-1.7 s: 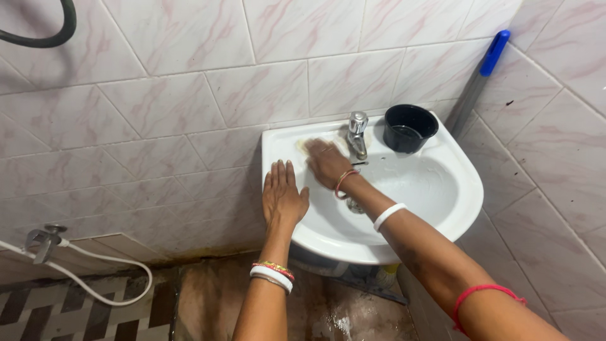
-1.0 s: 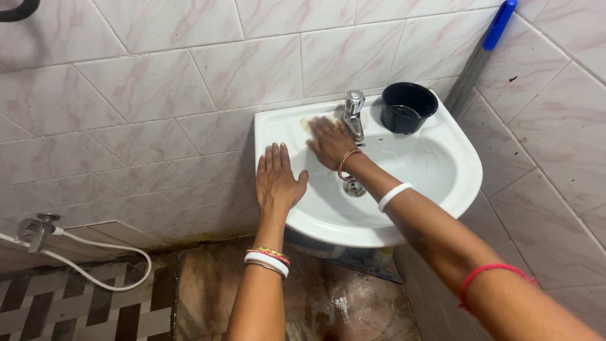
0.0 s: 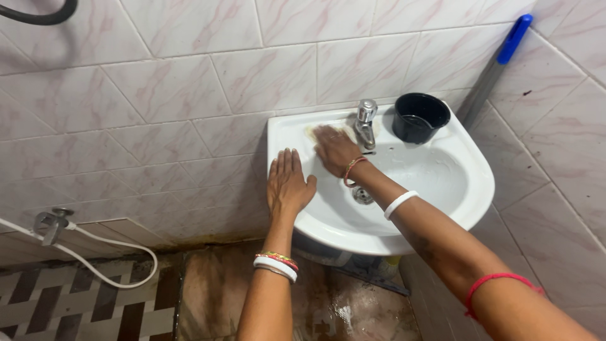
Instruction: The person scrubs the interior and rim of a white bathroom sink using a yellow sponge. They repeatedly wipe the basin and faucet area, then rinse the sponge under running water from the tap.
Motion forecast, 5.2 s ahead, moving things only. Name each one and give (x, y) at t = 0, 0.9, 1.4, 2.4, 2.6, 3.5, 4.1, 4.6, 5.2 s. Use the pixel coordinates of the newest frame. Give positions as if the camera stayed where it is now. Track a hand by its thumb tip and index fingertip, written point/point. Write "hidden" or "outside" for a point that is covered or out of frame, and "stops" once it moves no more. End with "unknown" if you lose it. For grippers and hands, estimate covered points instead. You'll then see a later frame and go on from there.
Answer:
yellow sponge: (324, 134) (294, 140) (300, 134) (321, 138) (332, 131) (317, 134) (325, 132) (330, 127) (314, 132)
left hand: (310, 176)/(291, 149) (307, 176)/(285, 147) (304, 175)/(287, 148) (305, 177)/(292, 150) (306, 177)/(292, 151) (302, 177)/(290, 151) (300, 178)/(289, 150) (299, 178)/(289, 150) (298, 183)/(288, 150)
right hand: (316, 148)/(315, 129) (291, 154)/(285, 140) (296, 150)/(291, 132) (314, 158)/(315, 136) (317, 148)/(325, 128) (307, 157)/(311, 133) (310, 150)/(316, 130) (314, 145)/(321, 126) (303, 151)/(305, 130)

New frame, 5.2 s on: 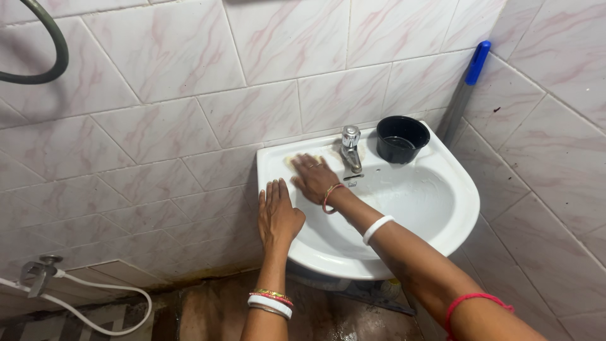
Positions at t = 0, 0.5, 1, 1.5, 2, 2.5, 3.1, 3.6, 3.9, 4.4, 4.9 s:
yellow sponge: (302, 160) (308, 157) (320, 159) (321, 162) (318, 156) (296, 176) (292, 171) (295, 171) (289, 186) (319, 240) (336, 257)
left hand: (290, 211)/(278, 180) (293, 210)/(278, 179) (291, 212)/(276, 179) (292, 210)/(276, 179) (291, 204)/(274, 178) (290, 186)/(275, 176) (292, 186)/(276, 177) (294, 185)/(277, 175) (290, 180)/(273, 169) (300, 189)/(278, 173) (307, 207)/(285, 189)
right hand: (293, 179)/(294, 159) (296, 176)/(299, 155) (307, 176)/(312, 157) (329, 185)/(314, 159) (307, 169)/(309, 150) (289, 196)/(283, 177) (289, 189)/(284, 170) (292, 188)/(286, 168) (282, 211)/(276, 200) (332, 252)/(314, 236) (345, 263)/(332, 254)

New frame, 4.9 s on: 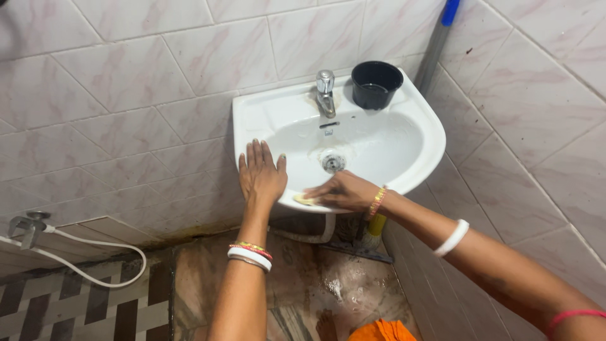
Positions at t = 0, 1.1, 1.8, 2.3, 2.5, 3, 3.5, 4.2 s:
yellow sponge: (307, 199) (296, 200) (410, 148) (422, 131) (421, 139) (418, 127) (406, 111) (413, 118)
left hand: (282, 157)/(261, 141) (283, 159)/(261, 143) (295, 163)/(268, 146) (296, 165)/(266, 147) (296, 168)/(263, 150) stops
right hand: (315, 203)/(303, 196) (311, 216)/(294, 196) (400, 166)/(402, 143) (406, 149)/(414, 126) (408, 159)/(415, 133) (401, 149)/(413, 121) (396, 139)/(398, 106) (415, 136)/(404, 111)

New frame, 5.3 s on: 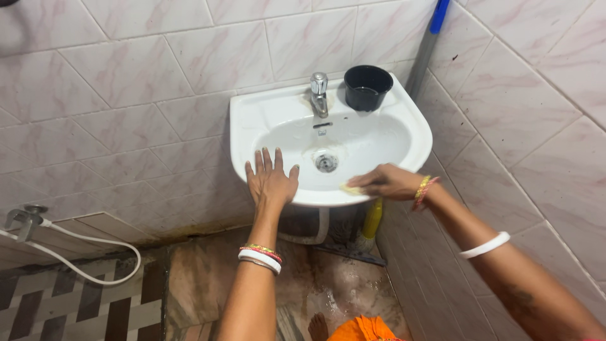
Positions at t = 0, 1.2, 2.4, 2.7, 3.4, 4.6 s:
yellow sponge: (353, 189) (373, 178) (295, 117) (294, 116) (273, 124) (275, 125)
left hand: (295, 168)/(276, 149) (293, 166)/(270, 147) (273, 160)/(257, 136) (277, 158)/(258, 133) (276, 164)/(260, 132) (282, 167)/(261, 132)
right hand: (362, 192)/(348, 185) (377, 179)/(369, 178) (284, 129)/(292, 111) (282, 128)/(284, 111) (270, 137)/(264, 122) (273, 140)/(268, 124)

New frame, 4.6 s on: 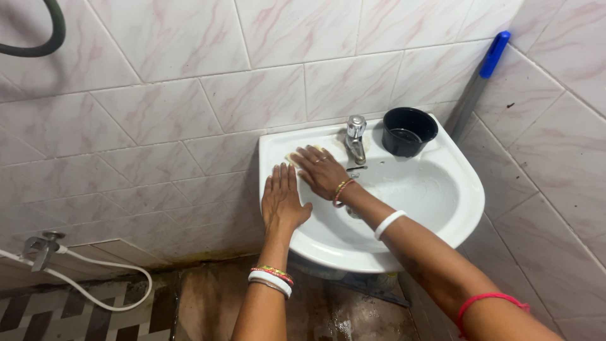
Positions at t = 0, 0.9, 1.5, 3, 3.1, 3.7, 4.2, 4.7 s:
yellow sponge: (303, 156) (325, 153) (303, 161) (325, 156) (327, 150) (333, 147) (326, 150) (308, 158)
right hand: (301, 174)/(295, 155) (326, 184)/(315, 148) (325, 193)/(295, 164) (315, 179)/(316, 153) (316, 170)/(319, 145) (319, 163)/(325, 142) (317, 169)/(317, 146) (306, 179)/(297, 160)

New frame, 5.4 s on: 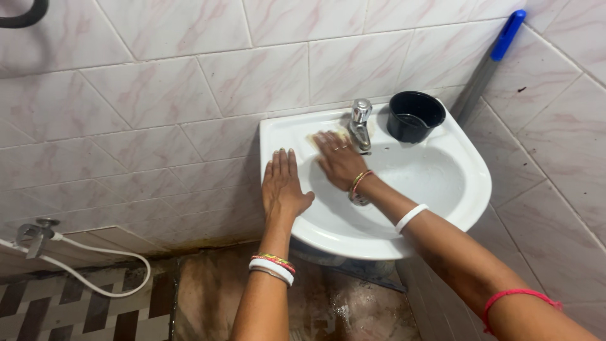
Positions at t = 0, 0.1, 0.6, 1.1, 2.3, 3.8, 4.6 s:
left hand: (312, 194)/(288, 149) (313, 194)/(289, 149) (313, 193)/(288, 148) (313, 193)/(288, 146) (314, 191)/(289, 145) (314, 176)/(284, 145) (297, 181)/(275, 143)
right hand: (318, 159)/(316, 135) (319, 150)/(321, 130) (319, 150)/(319, 129) (313, 158)/(312, 136) (316, 149)/(320, 127) (307, 144)/(314, 125) (308, 149)/(308, 129)

